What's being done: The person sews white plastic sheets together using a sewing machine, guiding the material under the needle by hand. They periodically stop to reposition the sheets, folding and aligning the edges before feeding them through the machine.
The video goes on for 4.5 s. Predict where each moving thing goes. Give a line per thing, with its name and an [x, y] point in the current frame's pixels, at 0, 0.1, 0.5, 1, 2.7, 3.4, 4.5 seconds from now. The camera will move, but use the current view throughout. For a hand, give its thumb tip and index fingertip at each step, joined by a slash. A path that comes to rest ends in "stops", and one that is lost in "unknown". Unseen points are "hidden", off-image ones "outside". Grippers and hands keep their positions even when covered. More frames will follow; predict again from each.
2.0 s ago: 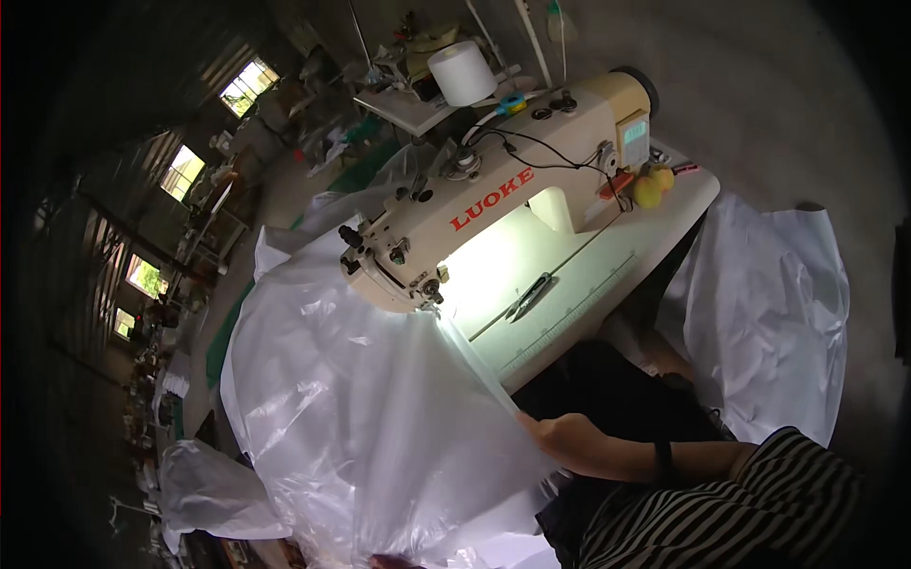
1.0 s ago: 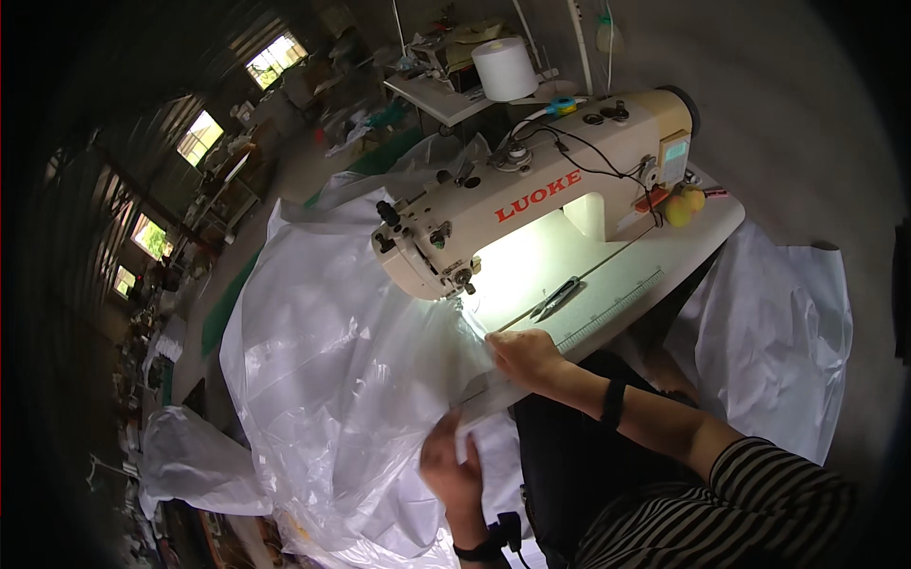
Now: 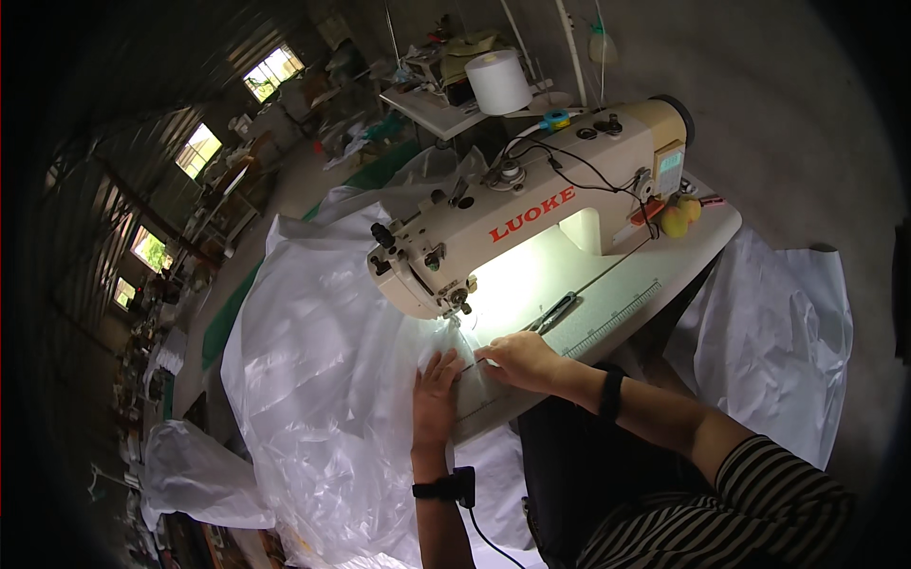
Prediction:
translucent white plastic sheet: [339, 384] [338, 385] [336, 380] [337, 375] [336, 381] [352, 394] [408, 455]
left hand: [453, 381]/[461, 363] [452, 378]/[457, 360] [462, 357]/[459, 350] [464, 337]/[454, 338] [440, 370]/[429, 348] [314, 489]/[303, 484] [380, 472]/[357, 460]
right hand: [488, 367]/[486, 361] [488, 361]/[478, 354] [488, 348]/[475, 343] [481, 341]/[479, 335] [474, 333]/[474, 319] [451, 508]/[450, 507] [574, 483]/[567, 462]

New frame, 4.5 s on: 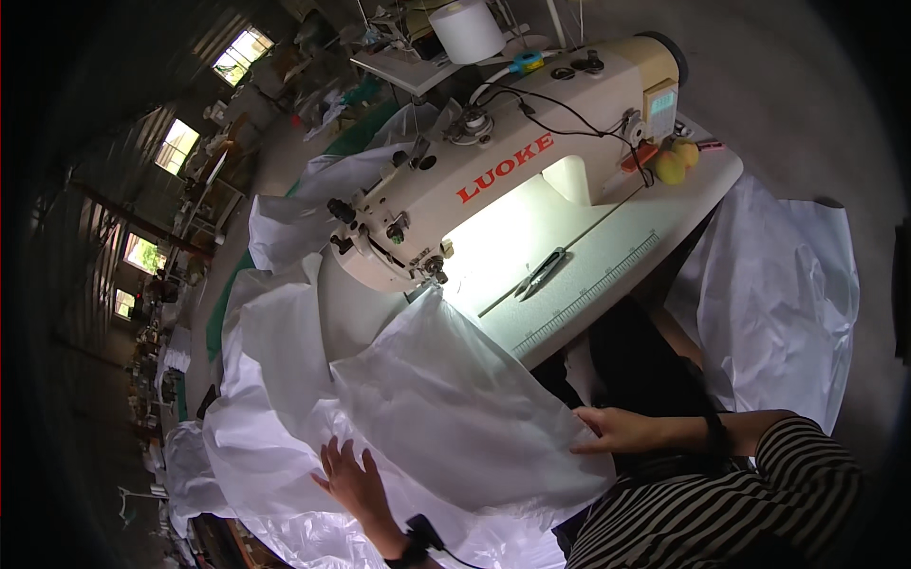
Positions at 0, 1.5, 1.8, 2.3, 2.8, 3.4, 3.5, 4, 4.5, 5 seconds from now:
translucent white plastic sheet: [406, 434] [399, 422] [386, 419] [376, 415] [388, 405] [396, 435] [399, 445] [410, 433] [396, 436] [376, 402]
left hand: [382, 452]/[357, 442] [515, 454]/[505, 441] [455, 421]/[427, 399] [380, 376]/[369, 352] [318, 478]/[298, 481] [254, 509]/[225, 504] [332, 449]/[303, 434] [485, 462]/[470, 450] [592, 455]/[591, 453] [412, 407]/[384, 387]
right hand: [577, 454]/[569, 429] [558, 424]/[535, 394] [544, 423]/[522, 394] [490, 359]/[491, 339] [518, 443]/[525, 433] [578, 443]/[572, 453] [579, 450]/[575, 460] [594, 441]/[587, 446] [572, 429]/[565, 395] [554, 423]/[528, 393]

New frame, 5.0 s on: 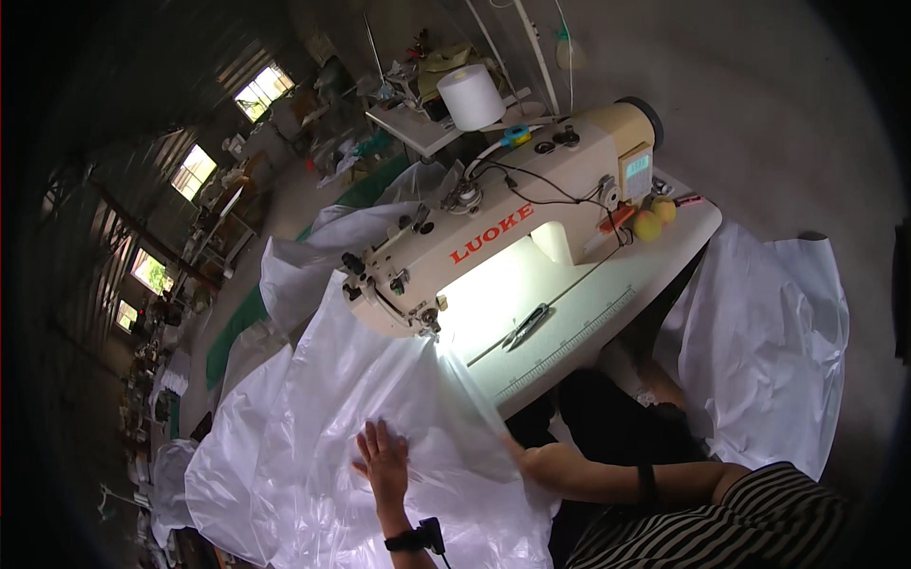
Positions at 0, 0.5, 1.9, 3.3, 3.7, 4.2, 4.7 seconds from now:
translucent white plastic sheet: [370, 434] [352, 438] [346, 452] [377, 435] [367, 445] [378, 445] [386, 441]
left hand: [403, 443]/[378, 423] [374, 401]/[356, 385] [401, 458]/[367, 445] [397, 440]/[382, 424] [403, 446]/[386, 429] [542, 490]/[537, 486] [566, 486]/[567, 480]
right hand: [535, 461]/[510, 433] [513, 433]/[493, 403] [524, 461]/[521, 455] [553, 411]/[557, 416] [561, 450]/[553, 446] [592, 474]/[596, 477] [576, 457]/[570, 450]

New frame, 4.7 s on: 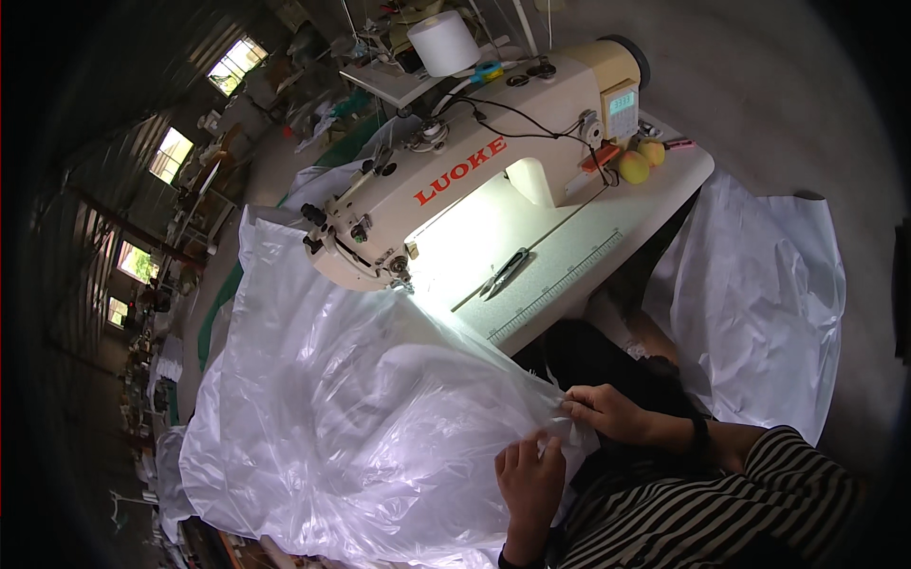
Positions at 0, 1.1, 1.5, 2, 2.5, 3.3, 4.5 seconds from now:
translucent white plastic sheet: [363, 405] [348, 401] [333, 403] [337, 393] [342, 413] [336, 414] [325, 399]
left hand: [555, 448]/[556, 441] [441, 516]/[446, 513] [372, 490]/[378, 492] [376, 471]/[380, 486] [435, 466]/[414, 441] [549, 448]/[547, 442] [419, 407]/[391, 384]
right hand: [565, 416]/[558, 408] [541, 437]/[509, 406] [478, 374]/[457, 345] [507, 409]/[504, 393] [527, 432]/[530, 423] [514, 406]/[512, 389] [473, 364]/[457, 340]

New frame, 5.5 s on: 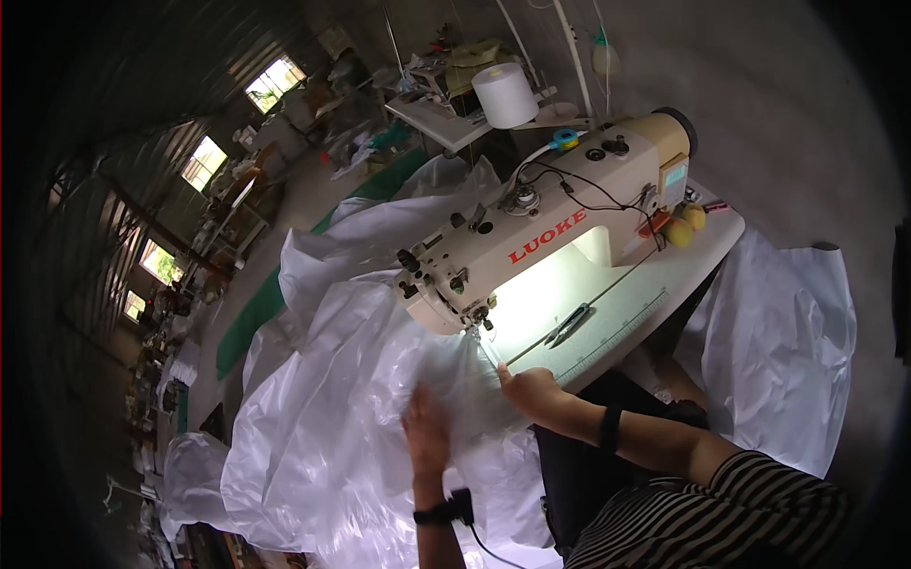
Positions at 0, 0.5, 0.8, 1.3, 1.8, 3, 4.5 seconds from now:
left hand: [450, 418]/[428, 392] [450, 441]/[441, 413] [443, 464]/[429, 436] [449, 462]/[434, 436] [446, 459]/[430, 436] [438, 479]/[433, 471] [477, 362]/[474, 364]
right hand: [517, 385]/[505, 364] [533, 386]/[518, 368] [530, 392]/[523, 384] [498, 420]/[495, 411] [503, 447]/[497, 442] [505, 378]/[508, 372] [508, 369]/[505, 352]

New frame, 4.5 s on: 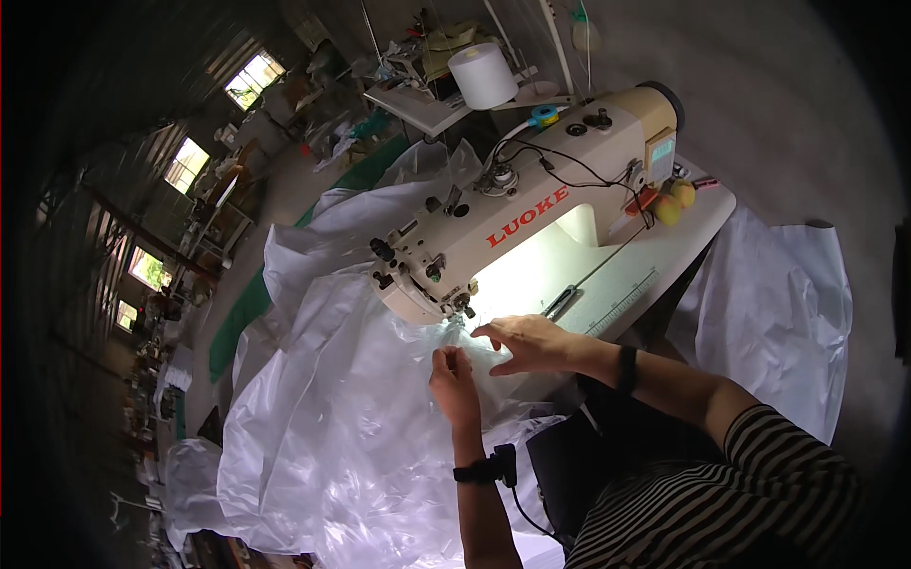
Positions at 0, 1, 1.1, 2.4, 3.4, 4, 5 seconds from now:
left hand: [461, 354]/[458, 356] [469, 361]/[453, 345] [470, 362]/[457, 348] [510, 392]/[504, 374] [495, 383]/[488, 374] [508, 387]/[504, 379] [460, 379]/[470, 365]
right hand: [493, 359]/[489, 342] [484, 351]/[490, 342] [488, 354]/[491, 346] [514, 375]/[510, 367] [518, 375]/[520, 372] [518, 378]/[526, 375] [495, 365]/[496, 363]

